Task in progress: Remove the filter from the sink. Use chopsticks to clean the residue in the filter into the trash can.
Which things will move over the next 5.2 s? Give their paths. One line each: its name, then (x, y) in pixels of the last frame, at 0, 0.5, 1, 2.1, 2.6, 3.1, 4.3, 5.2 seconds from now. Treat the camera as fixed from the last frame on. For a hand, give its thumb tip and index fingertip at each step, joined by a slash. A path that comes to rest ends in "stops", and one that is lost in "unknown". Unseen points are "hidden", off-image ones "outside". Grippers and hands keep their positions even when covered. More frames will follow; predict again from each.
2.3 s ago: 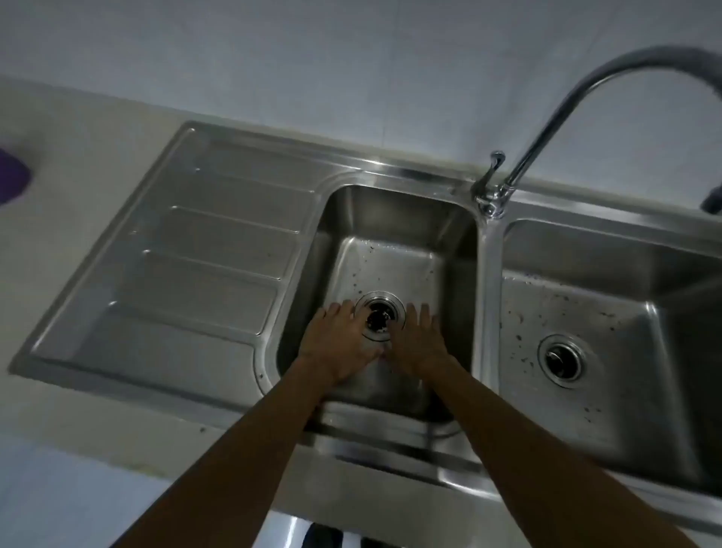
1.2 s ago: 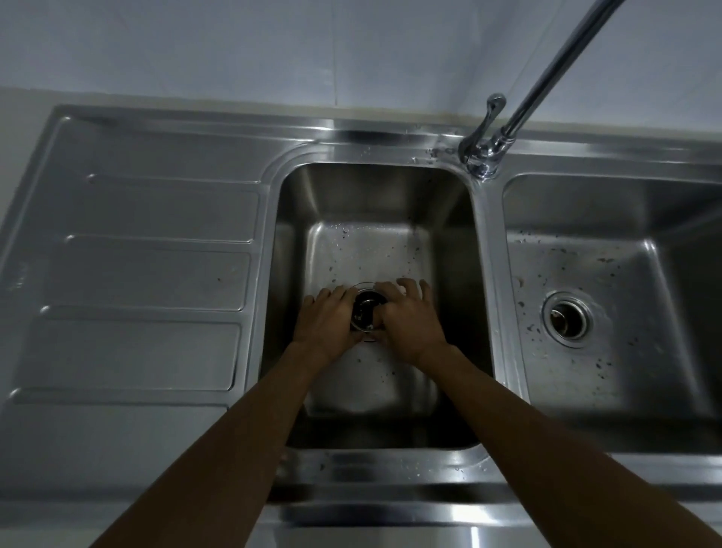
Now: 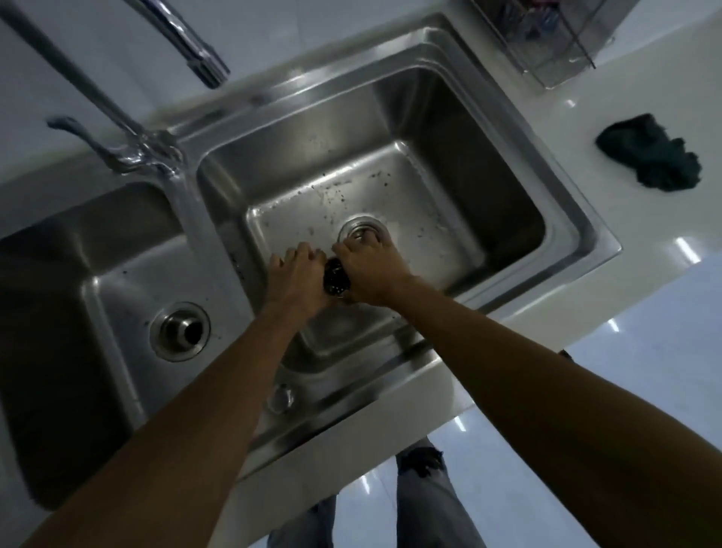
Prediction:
perforated metal sink strainer cup: (336, 277) (326, 284) hidden hidden hidden hidden hidden (351, 281)
perforated metal sink strainer cup: (363, 235) (363, 235) (363, 235) (376, 251) (380, 270) (381, 271) hidden (387, 262)
left hand: (349, 296)/(323, 263) (327, 296)/(309, 273) (376, 271)/(353, 228) (377, 279)/(348, 232) (366, 303)/(339, 252) (369, 302)/(341, 250) (570, 137)/(542, 73) (457, 190)/(423, 131)
right hand: (341, 296)/(338, 246) (337, 309)/(328, 265) (381, 264)/(379, 232) (387, 265)/(385, 246) (394, 287)/(387, 266) (396, 289)/(390, 267) (594, 83)/(611, 8) (585, 84)/(576, 68)

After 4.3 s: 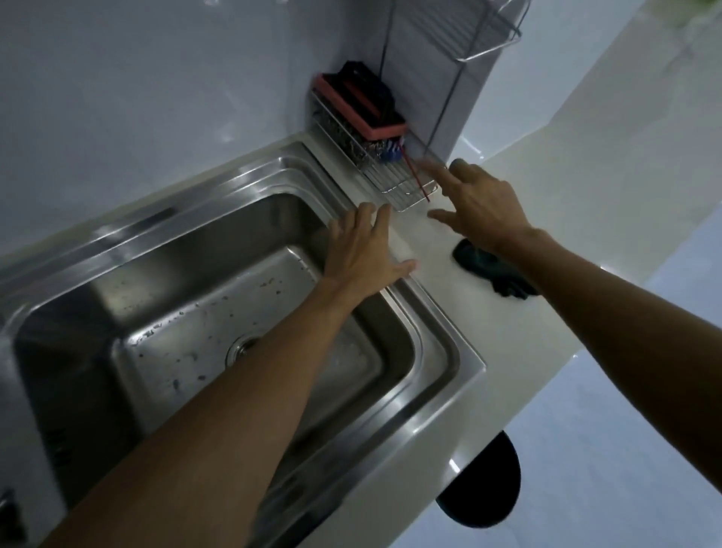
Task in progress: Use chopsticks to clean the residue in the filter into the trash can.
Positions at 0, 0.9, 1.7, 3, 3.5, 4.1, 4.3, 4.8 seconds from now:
perforated metal sink strainer cup: hidden (200, 450) (203, 430) (603, 506) (511, 476) (492, 476) stops
thin red chopstick: (415, 174) (374, 209) (228, 411) (638, 536) (524, 489) (507, 493) (499, 490) (501, 488)
left hand: (418, 263)/(385, 205) (309, 332)/(272, 272) (223, 452)/(198, 404) (595, 519)/(567, 459) (504, 489)/(496, 451) (483, 488)/(482, 453) (483, 490)/(483, 450) (486, 492)/(482, 456)
right hand: (429, 215)/(425, 157) (386, 250)/(381, 230) (225, 399)/(232, 397) outside (535, 496)/(533, 490) (517, 500)/(515, 495) (508, 497)/(508, 492) (510, 499)/(509, 492)

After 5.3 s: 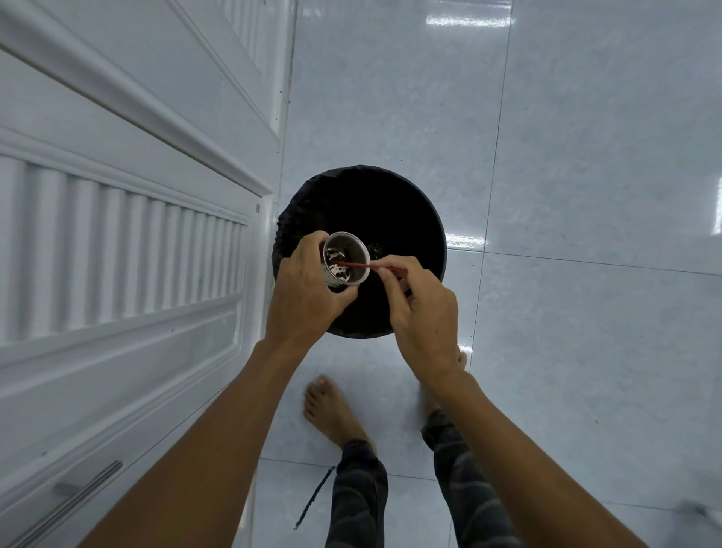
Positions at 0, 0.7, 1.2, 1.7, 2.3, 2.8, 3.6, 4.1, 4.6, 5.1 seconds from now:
perforated metal sink strainer cup: (344, 260) (344, 262) (343, 258) (335, 259) (334, 256) (333, 256) (338, 268) (333, 271) (339, 277) (342, 267)
thin red chopstick: (369, 267) (379, 267) (367, 279) (371, 267) (356, 259) (358, 271) (382, 262) (376, 278) (373, 277) (365, 287)
left hand: (361, 281)/(328, 240) (359, 287)/(328, 243) (353, 286)/(326, 238) (352, 282)/(320, 237) (350, 276)/(318, 231) (344, 280)/(321, 232) (351, 285)/(325, 241) (350, 287)/(317, 245) (359, 296)/(326, 256) (363, 289)/(326, 247)
right hand: (386, 273)/(382, 260) (401, 277)/(398, 263) (382, 286)/(377, 274) (386, 273)/(383, 261) (372, 265)/(368, 254) (375, 277)/(369, 267) (399, 266)/(396, 259) (384, 279)/(379, 272) (387, 277)/(384, 271) (375, 291)/(372, 280)

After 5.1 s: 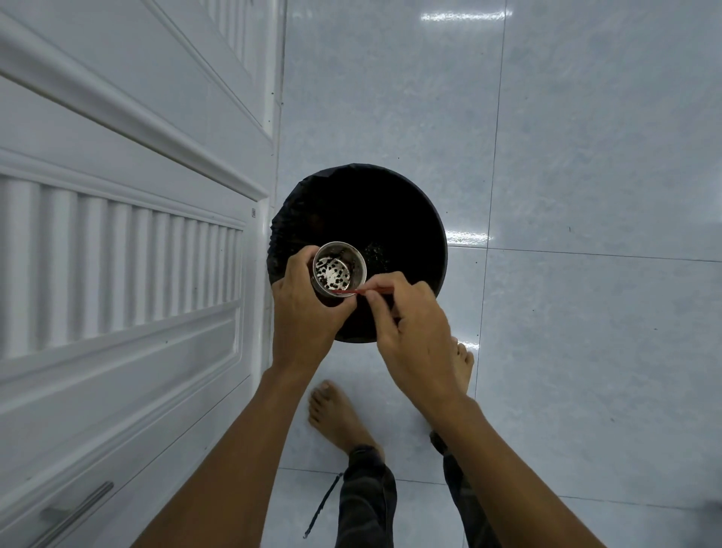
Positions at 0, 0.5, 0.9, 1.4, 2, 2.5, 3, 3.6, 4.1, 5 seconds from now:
perforated metal sink strainer cup: (338, 270) (338, 268) (340, 278) (333, 282) (337, 285) (329, 283) (322, 285) (330, 296) (334, 296) hidden
thin red chopstick: (362, 290) (365, 275) (370, 293) (371, 283) (374, 288) (363, 290) (369, 279) (368, 293) (410, 263) hidden
left hand: (360, 293)/(321, 250) (355, 292)/(320, 247) (354, 302)/(327, 254) (354, 301)/(316, 255) (355, 305)/(323, 261) (345, 302)/(319, 257) (340, 303)/(312, 259) (348, 313)/(319, 271) (357, 320)/(320, 270) unknown
right hand: (372, 294)/(369, 283) (387, 284)/(383, 270) (381, 294)/(375, 286) (388, 288)/(383, 277) (390, 294)/(386, 281) (377, 294)/(372, 284) (391, 281)/(388, 273) (382, 290)/(379, 284) (433, 262)/(429, 254) unknown

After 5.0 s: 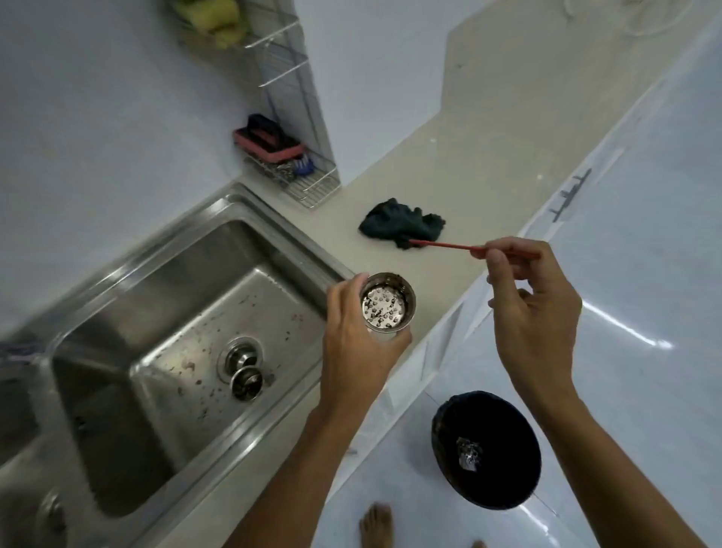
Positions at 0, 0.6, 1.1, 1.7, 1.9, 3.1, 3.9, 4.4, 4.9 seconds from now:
perforated metal sink strainer cup: (386, 304) (177, 411) (202, 382) (196, 378) (196, 378) hidden hidden hidden hidden
perforated metal sink strainer cup: (247, 383) (247, 383) (247, 383) (247, 383) (248, 382) (519, 423) (487, 436) (479, 429) (474, 439)
thin red chopstick: (468, 247) (196, 332) (210, 316) (219, 318) (232, 318) (549, 450) (506, 450) (501, 440) (494, 454)
left hand: (409, 330)/(372, 277) (198, 424)/(164, 397) (215, 398)/(197, 372) (247, 421)/(245, 358) (252, 397)/(248, 359) (514, 444)/(519, 406) (485, 453)/(488, 419) (479, 445)/(478, 411) (472, 453)/(471, 423)
right hand: (499, 249)/(495, 247) (208, 326)/(206, 324) (218, 309)/(221, 306) (227, 312)/(228, 308) (241, 312)/(242, 308) (563, 457)/(559, 451) (513, 456)/(511, 451) (509, 448)/(508, 443) (502, 462)/(501, 456)

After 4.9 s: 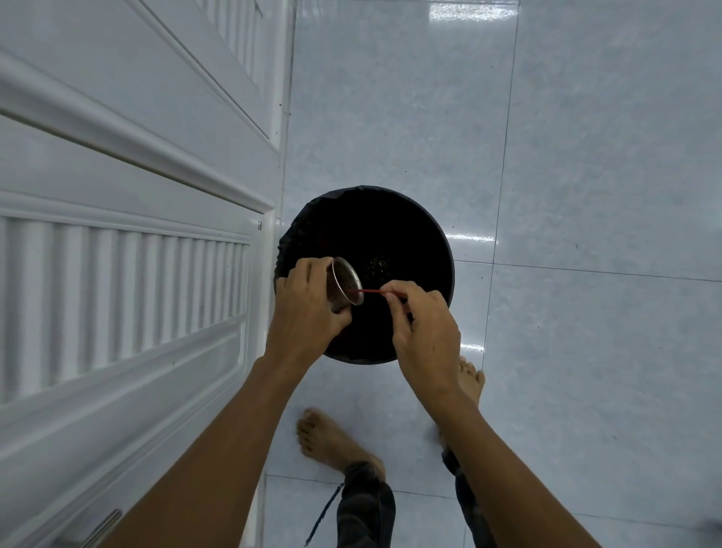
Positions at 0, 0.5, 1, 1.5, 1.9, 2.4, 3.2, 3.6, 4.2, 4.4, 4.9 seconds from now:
perforated metal sink strainer cup: (344, 284) (341, 305) (354, 303) (345, 300) (337, 302) (330, 316) (324, 316) (328, 315) (336, 313) (338, 304) (352, 295)
thin red chopstick: (378, 290) (393, 299) (399, 302) (398, 304) (386, 308) (380, 311) (381, 318) (387, 300) (399, 303) (391, 304) (389, 297)
left hand: (351, 308)/(327, 265) (352, 325)/(327, 281) (365, 325)/(341, 276) (353, 328)/(340, 276) (347, 329)/(327, 280) (344, 334)/(317, 289) (339, 339)/(317, 294) (343, 337)/(323, 293) (352, 336)/(319, 287) (354, 329)/(326, 282) (372, 314)/(340, 270)
right hand: (393, 295)/(390, 284) (417, 303)/(411, 295) (410, 301)/(405, 297) (415, 301)/(411, 295) (402, 306)/(400, 298) (395, 310)/(394, 303) (402, 315)/(397, 311) (412, 298)/(407, 295) (417, 302)/(415, 294) (410, 304)/(405, 296) (408, 303)/(403, 293)

